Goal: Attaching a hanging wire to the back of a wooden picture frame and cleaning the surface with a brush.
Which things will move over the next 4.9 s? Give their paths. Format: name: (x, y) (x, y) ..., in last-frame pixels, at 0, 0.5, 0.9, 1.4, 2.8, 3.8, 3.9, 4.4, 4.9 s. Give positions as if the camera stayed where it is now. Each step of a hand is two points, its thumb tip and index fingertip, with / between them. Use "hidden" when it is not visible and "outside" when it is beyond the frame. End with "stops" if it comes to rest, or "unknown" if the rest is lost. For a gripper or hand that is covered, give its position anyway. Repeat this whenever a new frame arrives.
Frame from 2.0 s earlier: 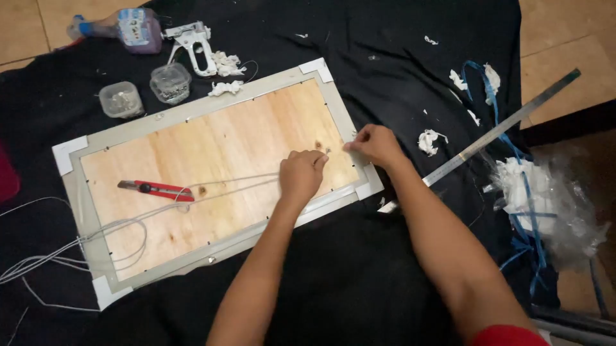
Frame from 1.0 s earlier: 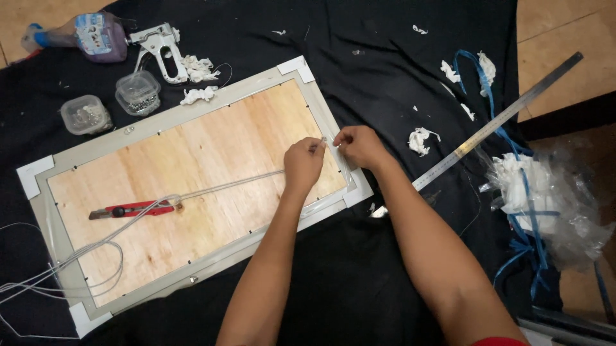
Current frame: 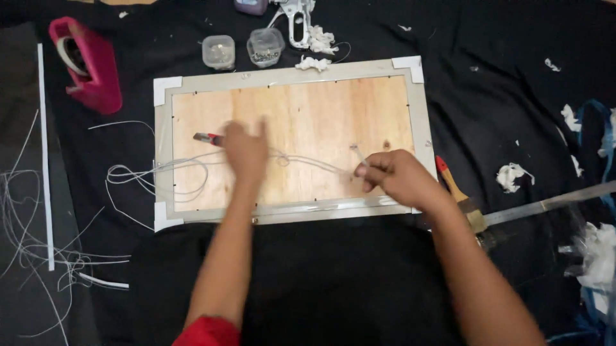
red utility knife: (218, 140) (246, 107) (386, 143) (398, 135) (396, 144) (399, 146) (396, 155) (398, 149) (403, 147)
grey hanging wire: (274, 157) (285, 187) (264, 177) stops
left hand: (262, 122)/(244, 130) (255, 113)/(238, 114) (396, 154)/(385, 144) (414, 143)/(407, 141) (407, 153)/(400, 138) (411, 154)/(398, 144) (402, 164)/(397, 152) (396, 159)/(397, 142) (402, 154)/(404, 141)
right hand: (360, 167)/(358, 181) (386, 180)/(381, 187) (419, 163)/(433, 164) (424, 157)/(428, 161) (421, 153)/(424, 153) (421, 157)/(427, 160) (420, 157)/(427, 161) (424, 158)/(426, 159) (426, 156)/(429, 158)

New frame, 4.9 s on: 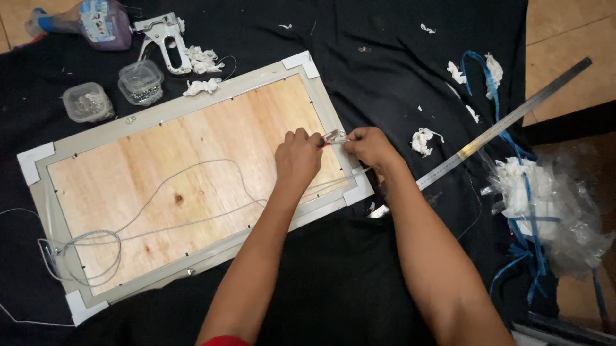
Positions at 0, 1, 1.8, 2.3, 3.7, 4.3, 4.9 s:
red utility knife: (321, 143) (323, 137) (322, 133) (322, 133) (317, 132) (266, 123) (266, 123)
left hand: (319, 152)/(317, 139) (320, 146)/(322, 133) (314, 136)/(317, 129) (313, 138)/(316, 129) (307, 145)/(317, 129) (325, 160)/(328, 163) (322, 156)/(324, 158)
right hand: (343, 147)/(347, 148) (343, 148)/(346, 147) (342, 149)/(345, 147) (341, 149)/(345, 147) (343, 147)/(347, 147) (344, 149)/(344, 147) (329, 163)/(328, 162)

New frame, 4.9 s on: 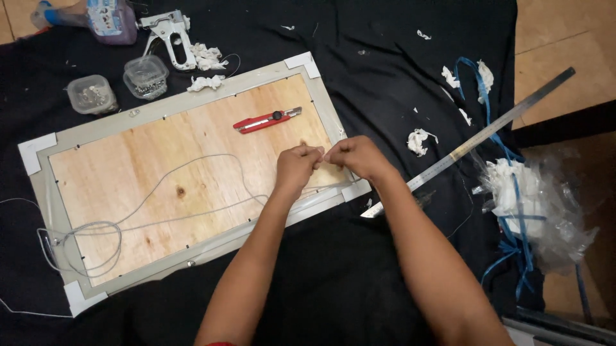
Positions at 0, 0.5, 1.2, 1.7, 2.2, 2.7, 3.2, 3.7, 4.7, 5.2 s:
left hand: (322, 152)/(323, 154) (328, 134)/(332, 132) (330, 129)/(337, 129) (330, 137)/(340, 111) (335, 137)/(336, 108) (337, 139)/(338, 108) (335, 136)/(340, 113) (334, 137)/(338, 105) stops
right hand: (328, 159)/(327, 158) (356, 157)/(356, 156) (325, 156)/(321, 161) (338, 150)/(333, 154) (339, 149)/(336, 152) (333, 167)/(337, 164) (339, 148)/(342, 150) (332, 142)/(337, 148) (342, 142)/(345, 146) (342, 141)/(347, 144)

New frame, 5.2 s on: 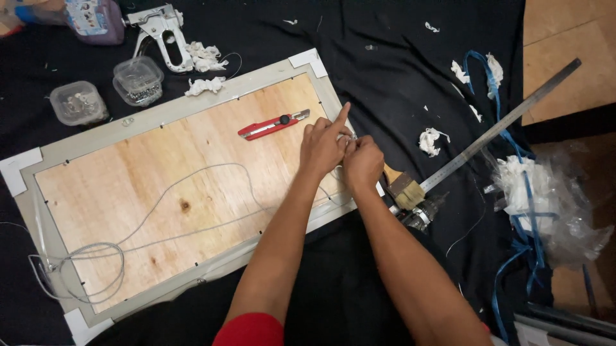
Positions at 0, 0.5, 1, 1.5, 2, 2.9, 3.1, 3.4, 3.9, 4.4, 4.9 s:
grey hanging wire: (191, 233) (191, 232) (190, 232) (192, 231) (191, 232) (191, 233) (191, 231) (191, 232) (191, 232) (190, 235) (158, 307)
left hand: (345, 139)/(347, 106) (346, 138)/(349, 105) (346, 138)/(347, 102) (349, 132)/(358, 103) (346, 135)/(347, 123) (341, 135)/(350, 133) (344, 136)/(348, 134) (342, 137)/(347, 134) (344, 139)/(350, 135) (331, 168)/(301, 148) (286, 273)/(279, 245)
right hand: (353, 143)/(357, 146) (352, 141)/(354, 138) (354, 140)/(355, 138) (353, 139)/(356, 137) (353, 140)/(356, 138) (349, 136)/(355, 136) (352, 134)/(354, 134) (354, 140)/(358, 137) (355, 145)/(356, 147) (312, 147)/(310, 144) (264, 288)/(265, 276)

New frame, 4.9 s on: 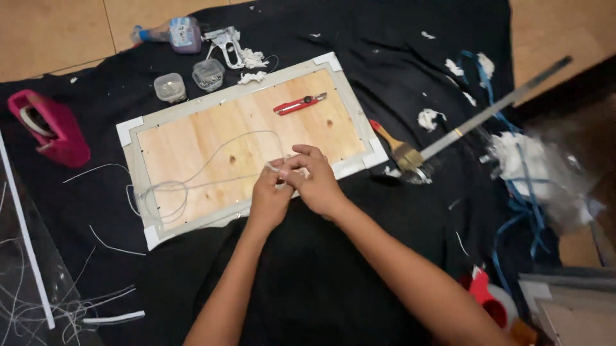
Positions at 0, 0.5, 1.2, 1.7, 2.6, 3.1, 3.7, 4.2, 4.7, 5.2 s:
grey hanging wire: (217, 182) (205, 218) (211, 149) (242, 135) (237, 139) (241, 140) (245, 138) (245, 134) (249, 131) (238, 147)
left hand: (298, 174)/(294, 162) (337, 187)/(328, 168) (315, 139)/(314, 137) (315, 129)/(316, 130) (319, 134)/(321, 139) (340, 116)/(339, 121) (348, 111)/(343, 112) (338, 116)/(333, 113) (334, 119)/(335, 114) (353, 111)/(345, 105)
right hand: (282, 172)/(283, 169) (345, 161)/(344, 167) (322, 133)/(316, 134) (320, 130)/(316, 135) (355, 126)/(356, 129) (344, 112)/(339, 119) (355, 110)/(352, 112) (333, 119)/(332, 124) (332, 121)/(332, 124) (361, 124)/(355, 123)

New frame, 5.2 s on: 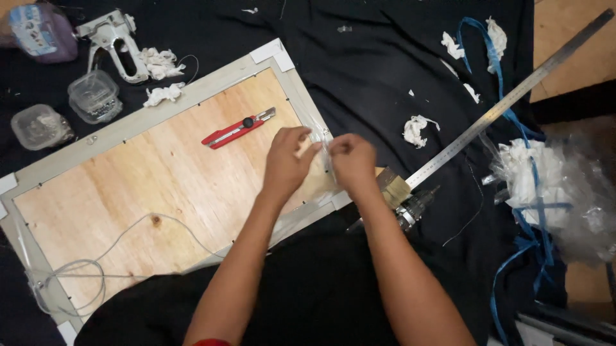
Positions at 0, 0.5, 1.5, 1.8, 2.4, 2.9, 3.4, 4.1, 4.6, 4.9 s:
red utility knife: (238, 128) (261, 136) (334, 173) (334, 174) (334, 172) (340, 168) (358, 157) (374, 147) stops
left hand: (322, 143)/(310, 131) (264, 144)/(257, 138) (325, 140)/(323, 131) (324, 140)/(323, 132) (322, 139)/(324, 133) (323, 140)/(323, 133) (329, 140)/(322, 133) stops
right hand: (336, 152)/(328, 150) (311, 155)/(304, 152) (333, 156)/(337, 157) (332, 157)/(338, 157) (332, 153)/(334, 156) (332, 148)/(335, 154) (358, 137)/(365, 140) (339, 152)/(339, 146) stops

